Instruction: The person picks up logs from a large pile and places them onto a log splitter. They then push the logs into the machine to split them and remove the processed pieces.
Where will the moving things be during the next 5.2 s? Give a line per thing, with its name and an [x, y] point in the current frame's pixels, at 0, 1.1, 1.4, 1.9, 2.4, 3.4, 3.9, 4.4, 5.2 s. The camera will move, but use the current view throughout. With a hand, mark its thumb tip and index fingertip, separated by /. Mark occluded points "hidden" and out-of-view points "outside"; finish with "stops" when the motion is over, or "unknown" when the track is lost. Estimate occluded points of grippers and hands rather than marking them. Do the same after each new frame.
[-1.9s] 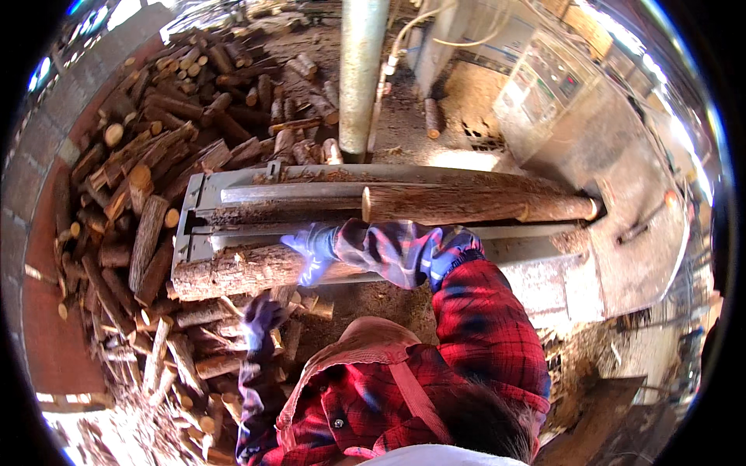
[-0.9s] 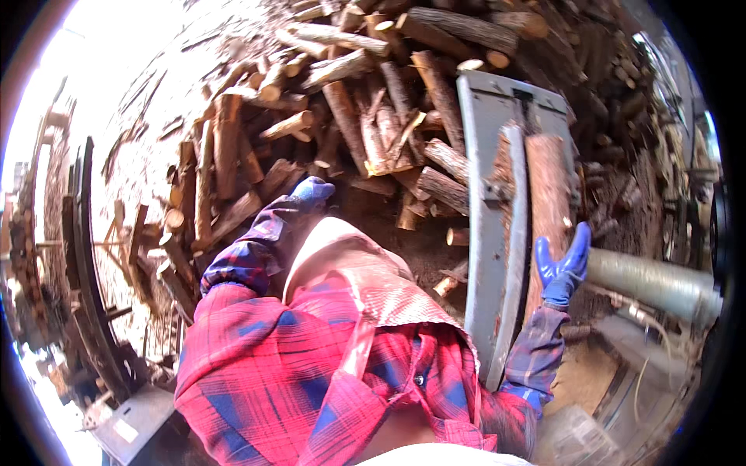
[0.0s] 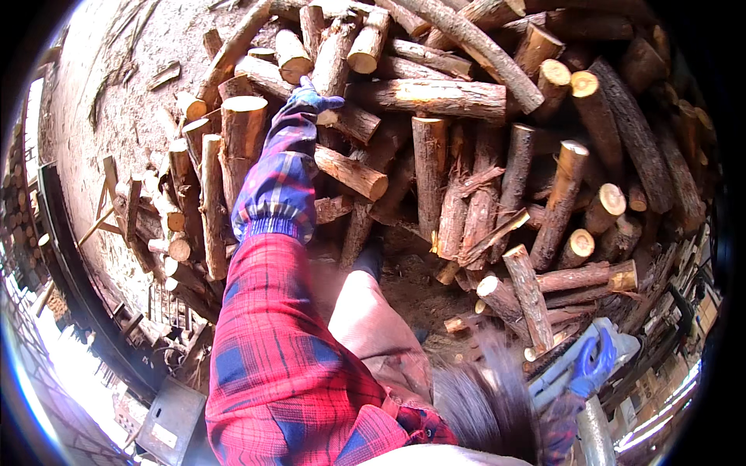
thick log with orange knot: [332, 61] [394, 361] outside outside [521, 441] hidden hidden outside hidden
thick curved reddish log: [241, 149] [241, 149] [241, 149] [241, 149] [241, 149] [250, 146] [273, 195] [607, 455] hidden
left hand: [346, 102]/[303, 76] [350, 379]/[373, 358] [451, 402]/[474, 377] outside/[536, 465] [326, 341]/[316, 342] [259, 209]/[248, 202] [247, 233]/[245, 221] [588, 371]/[596, 335] [381, 264]/[383, 265]
right hand: [592, 343]/[603, 333] [415, 279]/[390, 263] [448, 419]/[501, 381] [511, 461]/[552, 465] [526, 437]/[545, 442] [286, 76]/[294, 76] [325, 156]/[316, 133] outside/[631, 440] [448, 356]/[464, 334]

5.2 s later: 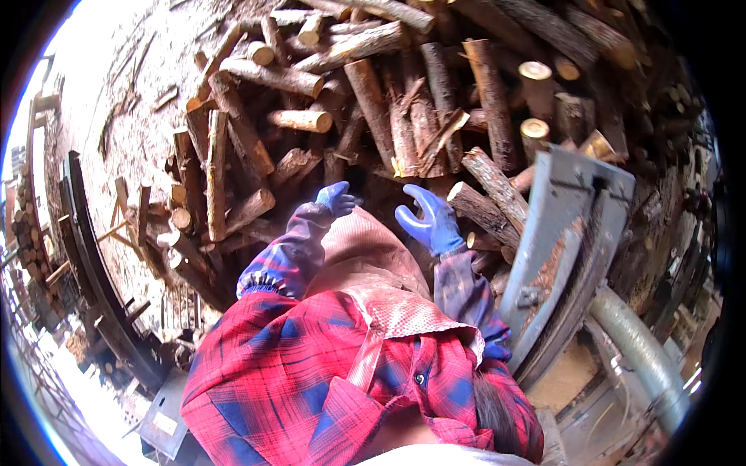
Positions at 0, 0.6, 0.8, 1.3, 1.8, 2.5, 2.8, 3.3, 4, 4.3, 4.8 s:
short slim pale log: [300, 120] [289, 129] [284, 135] [520, 314] [533, 356] hidden hidden hidden hidden hidden hidden
dark grey-barked log: [443, 99] [443, 99] [443, 99] hidden hidden [441, 89] [455, 94] [402, 143] [560, 320] [548, 345] hidden
left hand: [342, 178]/[348, 187] [300, 126]/[308, 131] [287, 168]/[300, 165] [450, 312]/[467, 278] [432, 307]/[437, 271] [286, 213]/[285, 218] [302, 202]/[301, 202] [426, 137]/[416, 116] [520, 340]/[526, 321] [420, 245]/[420, 234] [300, 204]/[302, 207]
right hand: [400, 211]/[410, 188] [385, 199]/[392, 188] [346, 156]/[350, 154] [541, 326]/[591, 269] [508, 379]/[535, 384] [430, 108]/[460, 99] [442, 104]/[468, 100] [411, 127]/[426, 85] [528, 349]/[556, 351] [514, 346]/[550, 347] [406, 163]/[436, 141]

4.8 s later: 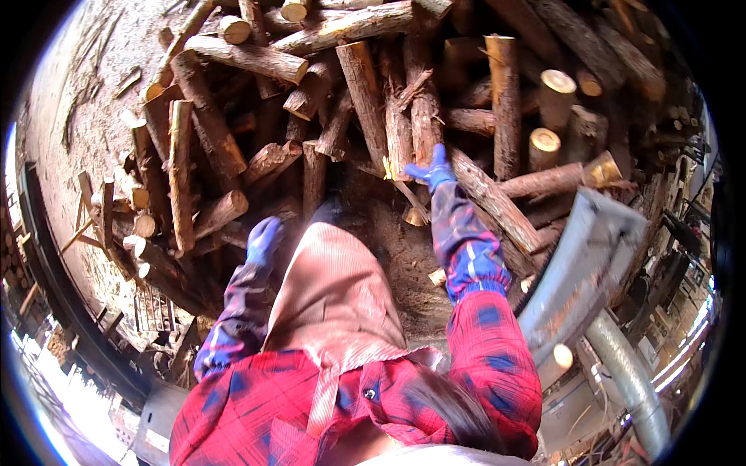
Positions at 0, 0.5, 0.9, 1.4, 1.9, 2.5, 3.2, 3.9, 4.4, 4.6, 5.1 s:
thick reddish-brown log: [425, 116] [420, 118] [418, 270] [566, 420] [527, 455] [527, 455] [527, 455] hidden hidden hidden hidden
log with peeling bark and splintered yellow end: [397, 126] [397, 126] [397, 126] [397, 126] [397, 126] [407, 120] [406, 251] [591, 301] [595, 314] stops
left hand: [282, 222]/[285, 225] [292, 213]/[293, 202] [407, 248]/[410, 235] [548, 405]/[565, 365] [399, 244]/[401, 234] [278, 224]/[278, 224] [411, 236]/[409, 213] [422, 293]/[421, 275] [300, 221]/[304, 221] [270, 244]/[273, 247] [313, 176]/[312, 170]
right hand: [406, 171]/[440, 146] [421, 137]/[438, 126] [410, 252]/[402, 238] [551, 368]/[602, 358] [444, 273]/[484, 237] [389, 141]/[424, 122] [408, 299]/[407, 262] [559, 335]/[603, 322] [370, 163]/[395, 135] [367, 135]/[402, 110] [365, 130]/[374, 116]

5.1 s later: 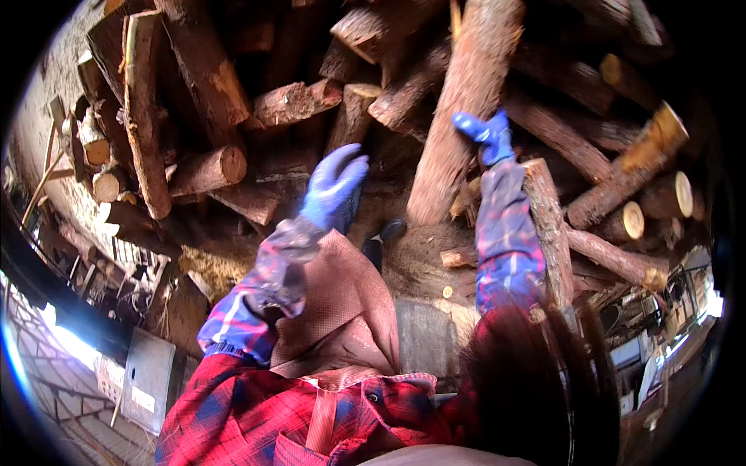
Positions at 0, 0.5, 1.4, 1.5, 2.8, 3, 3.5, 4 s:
straight brown log with stripped orange patch: [466, 111] [459, 400] [597, 385] [597, 392] [564, 434] [564, 434] [564, 434] hidden
stout pale-brown log: outside outside outside outside [245, 14] [296, 432] [505, 463] outside
left hand: [355, 170]/[354, 152] [448, 318]/[475, 297] [396, 317]/[389, 297] [382, 281]/[375, 266] [264, 41]/[285, 32] [243, 313]/[287, 294] [521, 393]/[559, 359] outside/[593, 464]
right hand: [454, 119]/[469, 95] [416, 393]/[464, 331] [577, 373]/[602, 384] [581, 373]/[604, 386] [564, 359]/[605, 359] [428, 345]/[503, 324] [461, 427]/[561, 393] [554, 461]/[598, 445]

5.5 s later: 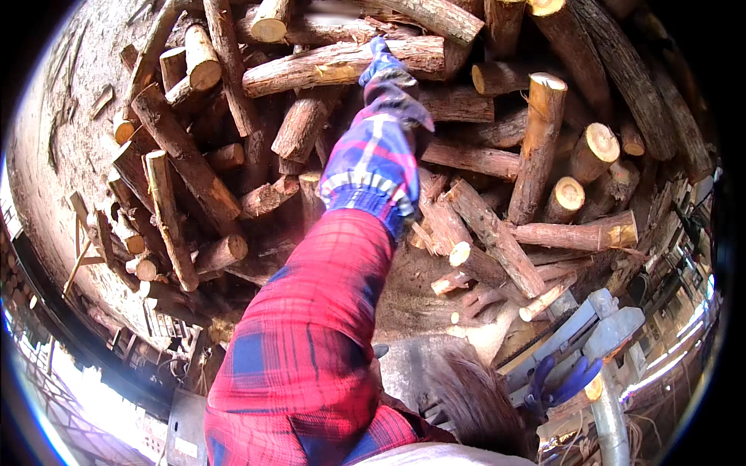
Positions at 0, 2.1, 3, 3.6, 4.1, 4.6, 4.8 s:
long knotty log with ragged bark: [344, 65] [561, 408] [561, 408] [561, 408] [561, 408] hidden hidden
thick tan log with long stripped streak: [303, 122] [303, 122] [338, 168] [351, 308] [517, 400] [598, 355] [596, 356]
left hand: [377, 43]/[385, 50] [327, 243]/[301, 212] [322, 207]/[333, 186] [306, 349]/[342, 331] [496, 403]/[523, 407] [426, 390]/[422, 368] [324, 301]/[318, 301]
right hand: [558, 359]/[587, 357] [458, 377]/[495, 371] [400, 181]/[360, 176] [358, 354]/[344, 307] [458, 444]/[507, 413] [552, 387]/[595, 386] [548, 398]/[583, 406]

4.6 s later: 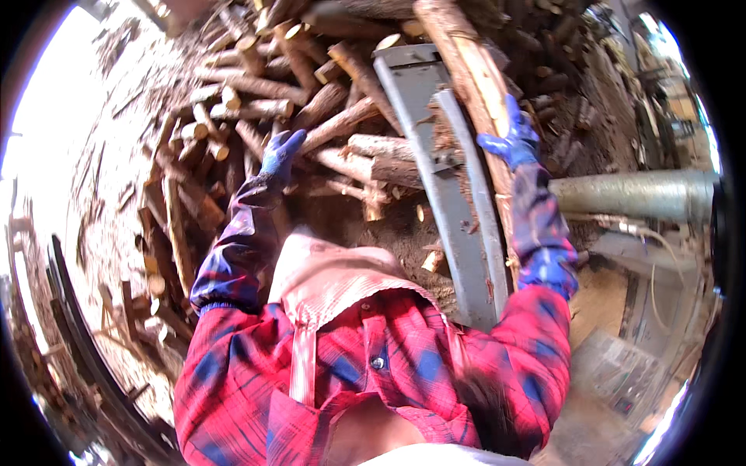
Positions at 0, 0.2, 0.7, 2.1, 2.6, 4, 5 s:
thick tan log with long stripped streak: [476, 87] [486, 95] [533, 181] [533, 181] [533, 181] hidden hidden
knotty mottled brown log: hidden hidden hidden [275, 125] [419, 69] hidden hidden
left hand: [303, 135]/[305, 141] [267, 193]/[267, 205] [274, 207]/[273, 203] [292, 153]/[290, 135] [421, 105]/[429, 81] [205, 146]/[205, 157] [226, 171]/[215, 157]
right hand: [481, 138]/[508, 97] [493, 148]/[519, 111] [302, 206]/[305, 190] [277, 115]/[272, 116] [424, 125]/[439, 86] [384, 77]/[375, 55] [279, 117]/[285, 116]

